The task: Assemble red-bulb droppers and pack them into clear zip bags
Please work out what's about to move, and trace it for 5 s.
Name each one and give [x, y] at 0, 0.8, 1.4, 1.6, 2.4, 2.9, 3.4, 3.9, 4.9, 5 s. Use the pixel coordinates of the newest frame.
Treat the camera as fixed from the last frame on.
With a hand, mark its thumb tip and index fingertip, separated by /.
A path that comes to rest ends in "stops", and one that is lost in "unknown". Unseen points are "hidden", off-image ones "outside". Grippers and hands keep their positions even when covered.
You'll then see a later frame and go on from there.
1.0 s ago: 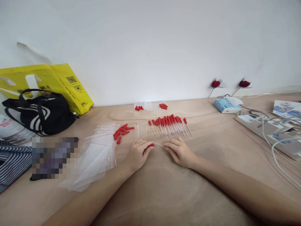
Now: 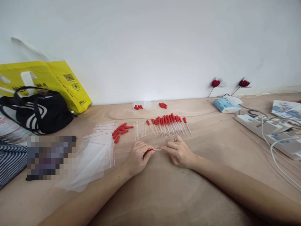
red rubber bulb: [150, 150] [151, 149] [182, 120] [182, 122] hidden hidden hidden hidden hidden hidden
red rubber bulb: hidden hidden hidden hidden hidden [148, 148] [149, 145] [149, 144] [152, 153] [152, 153]
clear dropper tube: hidden hidden hidden hidden hidden [159, 129] [163, 141] [158, 146] [159, 152] [159, 151]
left hand: [154, 150]/[154, 153] [154, 150]/[154, 153] [129, 133]/[127, 127] [123, 132]/[121, 130] [121, 131]/[122, 129] [149, 147]/[151, 144] [150, 146]/[151, 147] [151, 146]/[152, 146] [155, 154]/[156, 156] [155, 153]/[156, 155]
right hand: [170, 151]/[161, 150] [163, 150]/[160, 151] [181, 123]/[179, 124] [180, 123]/[179, 124] [147, 128]/[148, 128] [162, 131]/[160, 131] [169, 144]/[166, 144] [164, 150]/[161, 149] [164, 152]/[161, 154] [163, 152]/[161, 153]

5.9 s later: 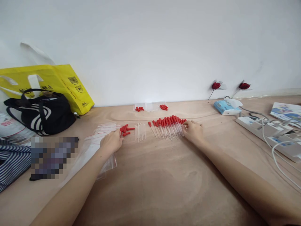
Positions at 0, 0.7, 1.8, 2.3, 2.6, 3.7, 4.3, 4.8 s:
red rubber bulb: hidden [134, 138] [153, 147] [154, 152] [154, 153] [153, 122] hidden hidden
clear dropper tube: hidden [143, 133] [162, 149] [160, 151] [161, 153] hidden hidden hidden
red rubber bulb: hidden hidden hidden hidden hidden hidden [133, 133] [152, 145]
left hand: [122, 138]/[121, 136] [133, 139]/[134, 139] [155, 149]/[157, 149] [156, 153]/[156, 154] [156, 154]/[157, 156] [128, 134]/[128, 132] [132, 134]/[132, 135] [150, 146]/[154, 146]
right hand: [183, 126]/[183, 127] [145, 130]/[146, 130] [168, 152]/[162, 150] [170, 151]/[164, 152] [167, 153]/[164, 154] [154, 126]/[155, 126] [149, 130]/[149, 129] [167, 137]/[164, 138]

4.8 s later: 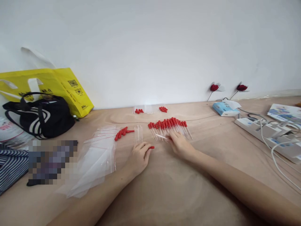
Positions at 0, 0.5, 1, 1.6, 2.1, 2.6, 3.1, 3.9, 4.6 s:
red rubber bulb: [151, 148] [151, 149] [152, 153] [154, 156] [159, 129] hidden hidden hidden hidden
clear dropper tube: [162, 137] [161, 148] [160, 154] [160, 155] hidden hidden hidden hidden hidden
red rubber bulb: hidden hidden hidden hidden hidden hidden hidden [124, 148] [126, 135]
clear dropper tube: hidden hidden hidden hidden hidden hidden [140, 131] [160, 145] [160, 152]
left hand: [150, 148]/[154, 148] [154, 151]/[155, 150] [154, 153]/[155, 156] [156, 156]/[156, 159] [130, 135]/[130, 134] [123, 135]/[124, 133] [128, 133]/[131, 130] [131, 135]/[128, 136] [130, 138]/[133, 135]
right hand: [167, 139]/[164, 140] [168, 152]/[163, 151] [169, 156]/[162, 157] [165, 155]/[163, 157] [160, 133]/[159, 132] [151, 130]/[152, 131] [143, 135]/[145, 135] [168, 146]/[168, 147] [167, 152]/[164, 148]

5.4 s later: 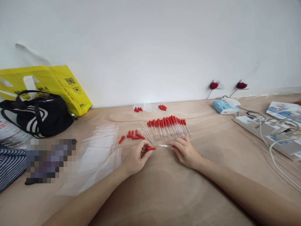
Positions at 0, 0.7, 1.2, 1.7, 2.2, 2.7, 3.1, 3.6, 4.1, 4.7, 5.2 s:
red rubber bulb: [150, 149] [150, 149] [150, 148] [150, 153] [152, 156] [153, 131] [157, 124] hidden hidden hidden hidden
clear dropper tube: [165, 146] [163, 148] [160, 148] [161, 153] [160, 154] [160, 136] hidden hidden hidden hidden hidden
red rubber bulb: [121, 139] [121, 139] [121, 139] [121, 139] [121, 139] [124, 138] [125, 138] [125, 138] [146, 143] [151, 152] [151, 153]
clear dropper tube: hidden hidden hidden hidden hidden hidden hidden [148, 133] [156, 130] [162, 149] [160, 152]
clear zip bag: [103, 169] [103, 169] [103, 169] [103, 169] [103, 169] [113, 171] [108, 168] stops
left hand: [151, 152]/[152, 150] [152, 153]/[149, 150] [154, 151]/[155, 148] [154, 154]/[155, 154] [155, 157]/[156, 157] [146, 145]/[145, 137] [129, 139]/[127, 135] [124, 141]/[125, 137] [147, 146]/[149, 143] [156, 154]/[153, 150] [154, 153]/[157, 153]
right hand: [174, 148]/[168, 146] [170, 152]/[163, 149] [166, 156]/[161, 152] [171, 153]/[162, 153] [166, 155]/[162, 156] [163, 143]/[162, 144] [158, 128]/[157, 126] [151, 134]/[153, 135] [159, 134]/[159, 136] [167, 153]/[161, 150] [167, 155]/[159, 152]

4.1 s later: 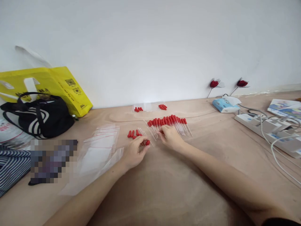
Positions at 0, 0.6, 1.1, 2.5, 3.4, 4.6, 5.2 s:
red rubber bulb: [146, 143] [152, 152] [152, 152] [164, 127] hidden hidden hidden
clear dropper tube: [157, 130] [163, 149] [160, 152] hidden hidden hidden hidden
red rubber bulb: [142, 136] [142, 136] [142, 136] [142, 136] [142, 137] [151, 146] [152, 151]
clear dropper tube: hidden hidden hidden hidden [140, 127] [159, 146] [158, 150]
clear zip bag: [108, 166] [108, 166] [108, 166] [108, 166] [116, 174] [125, 187] [125, 187]
left hand: [148, 146]/[150, 143] [156, 154]/[154, 149] [155, 153]/[157, 153] [140, 141]/[135, 129] [139, 140]/[142, 136] [152, 147]/[154, 146] [154, 151]/[154, 153]
right hand: [159, 134]/[160, 135] [168, 152]/[162, 149] [168, 154]/[160, 152] [166, 131]/[164, 127] [142, 126]/[144, 125] [166, 151]/[161, 149] [165, 151]/[160, 152]

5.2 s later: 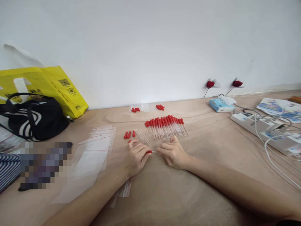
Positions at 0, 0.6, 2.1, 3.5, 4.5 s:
red rubber bulb: [149, 152] [149, 151] [141, 126] stops
clear dropper tube: [155, 151] [154, 151] [146, 133] stops
red rubber bulb: hidden hidden [136, 139] [149, 151] [151, 130]
clear dropper tube: hidden hidden [149, 133] [155, 151] hidden
clear zip bag: [121, 190] [121, 190] [116, 184] [119, 187] [119, 187]
left hand: [151, 152]/[151, 154] [151, 151]/[151, 153] [138, 141]/[139, 140] [150, 152]/[152, 154] [130, 137]/[129, 132]
right hand: [163, 152]/[157, 153] [157, 151]/[154, 153] [148, 132]/[151, 135] [161, 152]/[158, 153] [151, 133]/[150, 132]

